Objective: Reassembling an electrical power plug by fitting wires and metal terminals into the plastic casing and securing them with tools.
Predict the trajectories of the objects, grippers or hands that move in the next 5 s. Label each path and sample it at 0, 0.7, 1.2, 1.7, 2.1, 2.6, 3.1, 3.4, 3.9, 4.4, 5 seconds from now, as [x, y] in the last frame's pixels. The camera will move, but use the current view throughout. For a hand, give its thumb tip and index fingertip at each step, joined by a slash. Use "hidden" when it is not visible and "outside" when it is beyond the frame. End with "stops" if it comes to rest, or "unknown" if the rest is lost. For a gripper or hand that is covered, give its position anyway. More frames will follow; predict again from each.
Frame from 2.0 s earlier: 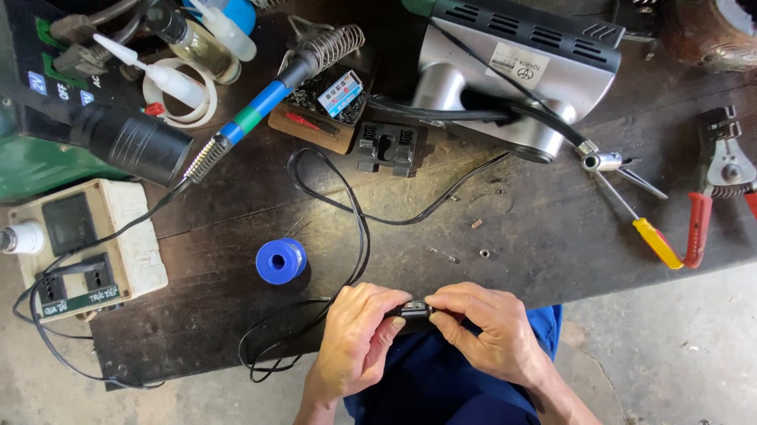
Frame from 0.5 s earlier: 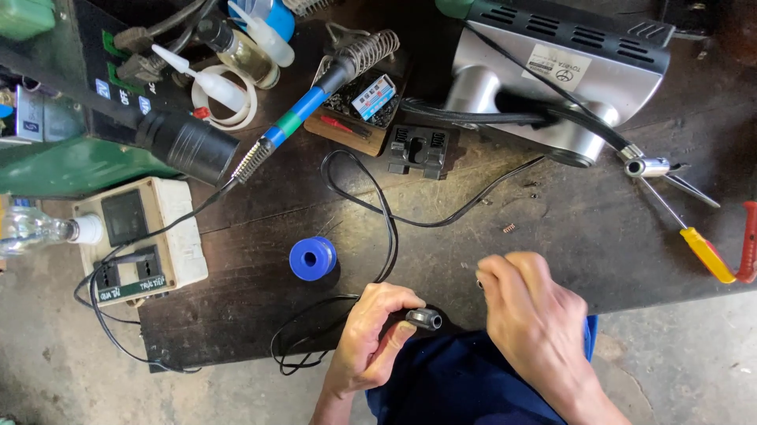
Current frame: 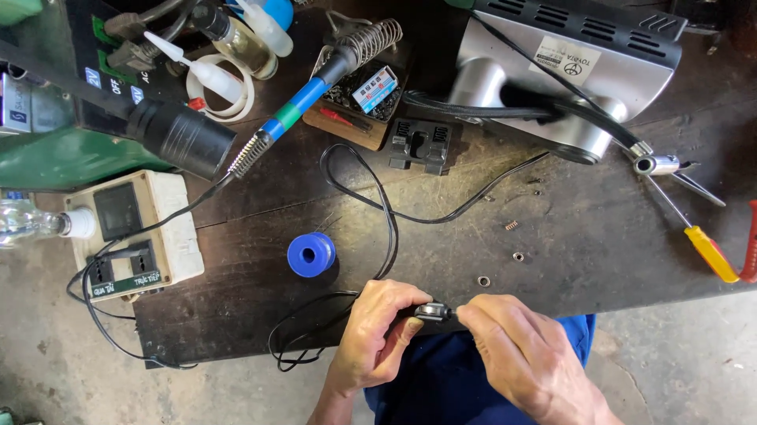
black car lighter plug with cord: [429, 312] [424, 313] [421, 319] [434, 310] [431, 310] [406, 314] [408, 313] [413, 311] [414, 310] [437, 273] [434, 297]
small copper spring: [511, 226] [511, 226] [511, 226] [511, 226] [511, 226] [511, 226] [509, 223] [509, 222] [522, 225] [520, 225] [527, 232]
left hand: [419, 319]/[430, 308] [414, 319]/[426, 308] [412, 321]/[421, 309] [417, 322]/[426, 301] [421, 318]/[423, 296] [396, 323]/[407, 308] [401, 315]/[411, 306] [403, 315]/[413, 306] [402, 315]/[412, 302] [422, 287]/[439, 272] [427, 299]/[438, 288]
right hand: [475, 316]/[465, 309] [448, 321]/[455, 311] [534, 265]/[532, 266] [490, 295]/[466, 276] [453, 317]/[433, 280] [492, 308]/[478, 297] [519, 231]/[514, 220] [520, 222]/[516, 219] [531, 227]/[527, 227] [530, 228]/[527, 227] [536, 231]/[536, 229]

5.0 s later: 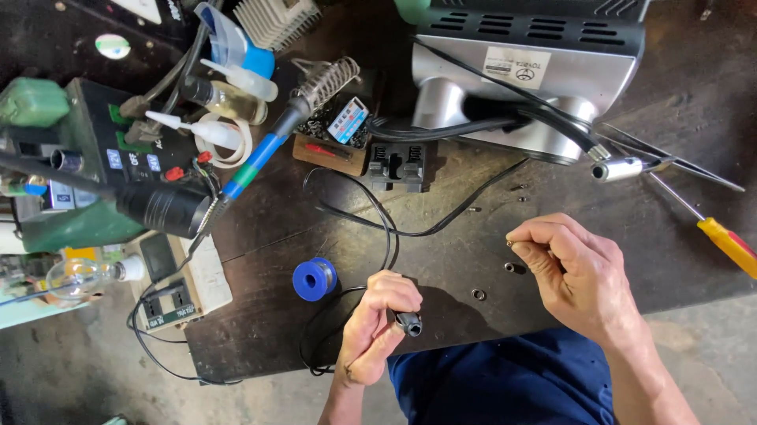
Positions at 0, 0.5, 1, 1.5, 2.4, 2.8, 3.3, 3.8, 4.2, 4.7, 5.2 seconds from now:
black car lighter plug with cord: [407, 321] [419, 321] [427, 317] [428, 314] [426, 316] [426, 315] [431, 316] [434, 315] [426, 315] [421, 310] [430, 284]
small glass fuse: hidden hidden hidden hidden hidden hidden hidden hidden [455, 315] [450, 304] [510, 249]
small copper spring: [510, 243] [517, 248] hidden hidden [447, 325] [451, 319] [447, 319] hidden hidden hidden hidden
left hand: [400, 324]/[412, 312] [411, 320]/[423, 310] [416, 317]/[430, 310] [413, 315]/[429, 305] [411, 319]/[426, 305] [414, 318]/[428, 306] [417, 319]/[432, 308] [427, 324]/[435, 303] [424, 331]/[434, 307] [425, 316]/[429, 304] [419, 303]/[430, 272]
right hand: [519, 242]/[517, 240] [525, 250]/[524, 244] [504, 328]/[497, 320] [453, 320]/[453, 318] [463, 342]/[467, 315] [464, 333]/[471, 318] [457, 333]/[463, 316] [462, 325]/[460, 303] [458, 324]/[463, 313] [463, 317]/[463, 307] [521, 250]/[523, 244]

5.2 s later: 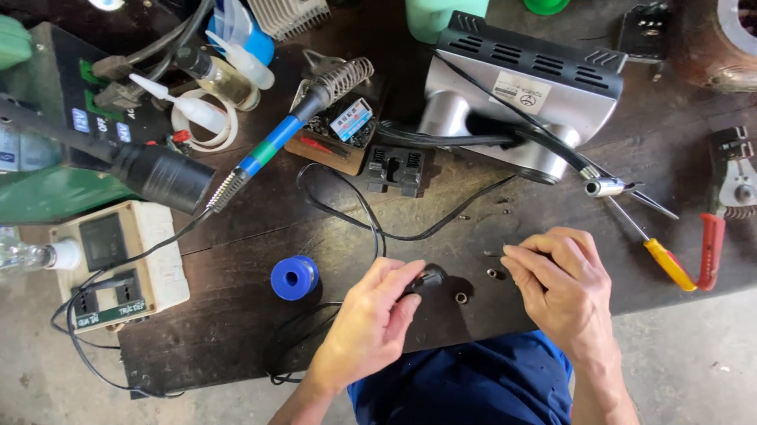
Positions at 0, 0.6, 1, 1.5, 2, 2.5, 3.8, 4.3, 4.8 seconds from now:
black car lighter plug with cord: [423, 280] [411, 279] [407, 278] [407, 269] [399, 279] [400, 276] [400, 281] [424, 303] [418, 312]
small black screw: [503, 201] [498, 201] [478, 233] [451, 276] [421, 323] [418, 309] hidden hidden hidden
tiny metal nut: [506, 211] [506, 211] [506, 211] [506, 211] [506, 211] [506, 211] [506, 211] [506, 209] [462, 258]
left hand: [412, 298]/[424, 269] [402, 298]/[408, 271] [394, 297]/[410, 272] [399, 294]/[399, 269] [382, 296]/[379, 299] [388, 294]/[381, 282] [391, 298]/[387, 292] [408, 315]/[405, 312] [400, 323]/[404, 324]
right hand: [505, 252]/[508, 247] [508, 199]/[508, 192] [518, 202]/[517, 208] [519, 262]/[510, 269] [434, 330]/[435, 321] [426, 315]/[431, 309] [467, 285]/[466, 293] [506, 213]/[508, 206] [439, 294]/[439, 296]

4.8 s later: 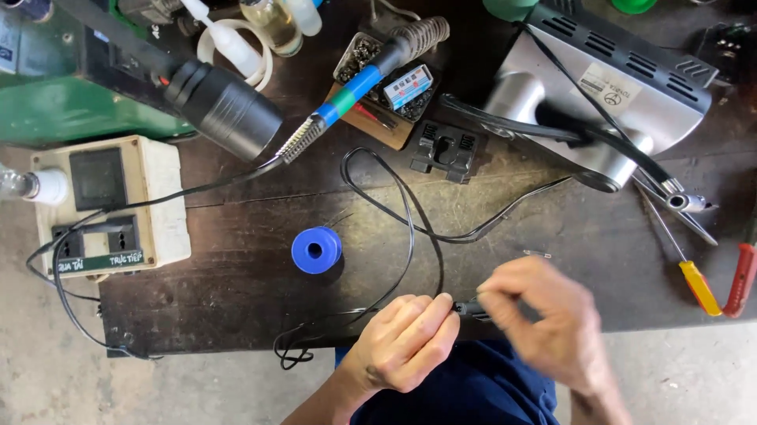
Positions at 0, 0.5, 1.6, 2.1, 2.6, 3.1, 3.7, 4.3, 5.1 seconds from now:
black car lighter plug with cord: [468, 308] [454, 309] [435, 317] [438, 324] [445, 318] [428, 320] [427, 318] [429, 317] [436, 318]
tiny metal nut: [507, 256] [452, 306] [498, 274] [503, 274] [468, 296] [430, 321] hidden hidden hidden
left hand: [447, 317]/[451, 318] [449, 318]/[446, 316] [414, 317]/[416, 321] [421, 330]/[419, 327] [422, 323]/[425, 329] [421, 326]/[424, 328] [423, 325]/[424, 326] [423, 332]/[425, 327] [419, 319]/[424, 314]
right hand: [486, 291]/[484, 293] [465, 318]/[457, 308] [517, 294]/[519, 288] [514, 287]/[512, 277] [512, 268]/[509, 285] [443, 313]/[441, 318] [438, 325]/[433, 318] [441, 331]/[438, 322] [443, 332]/[454, 319]

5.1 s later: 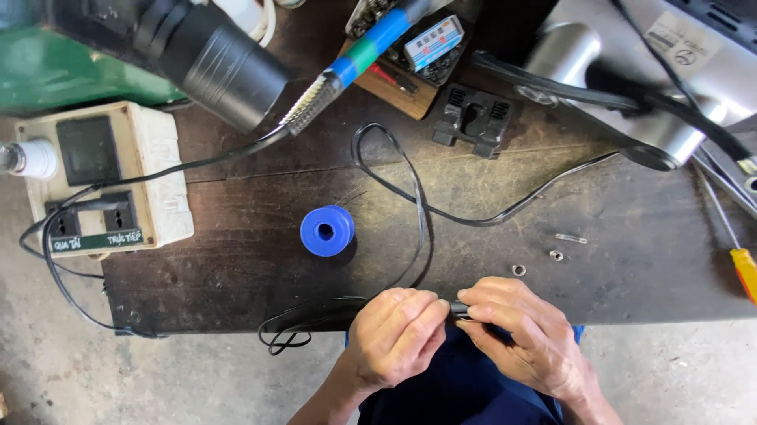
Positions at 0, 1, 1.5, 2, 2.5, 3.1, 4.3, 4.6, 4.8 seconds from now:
black car lighter plug with cord: [457, 309] [447, 238] [463, 241] [467, 252] stops
yellow and red screwdriver: [742, 260] [742, 260] [756, 308] [585, 369] [585, 366] [574, 354] [570, 358] [563, 356] [563, 356]
left hand: [439, 310]/[444, 305] [449, 258]/[442, 246] [465, 266]/[458, 256] [471, 273]/[464, 262] stops
right hand: [463, 323]/[477, 311] outside [756, 324]/outside [609, 403]/[613, 388] [602, 396]/[608, 383] [592, 378]/[601, 368] [565, 391]/[587, 358] [564, 381]/[585, 358] [563, 373]/[588, 361]

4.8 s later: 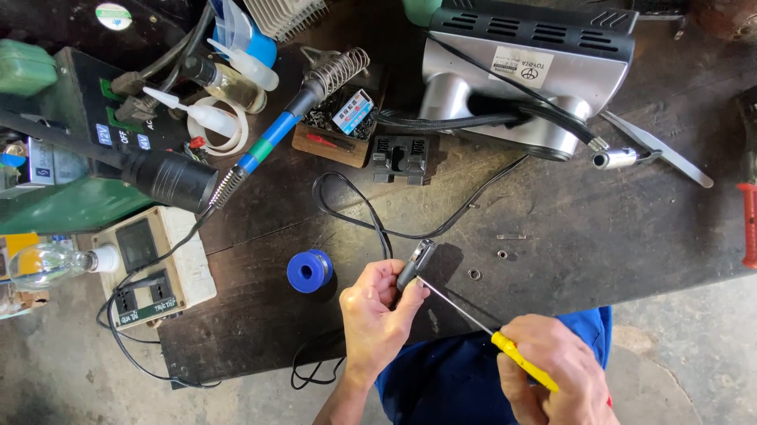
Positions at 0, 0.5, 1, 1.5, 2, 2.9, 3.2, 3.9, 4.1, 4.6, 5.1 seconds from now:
right hand: [506, 358]/[524, 343] [502, 349]/[528, 337] [504, 357]/[533, 332] [509, 365]/[531, 334] [516, 349]/[530, 339] [506, 354]/[524, 340] [504, 355]/[537, 329] [501, 357]/[522, 346] stops

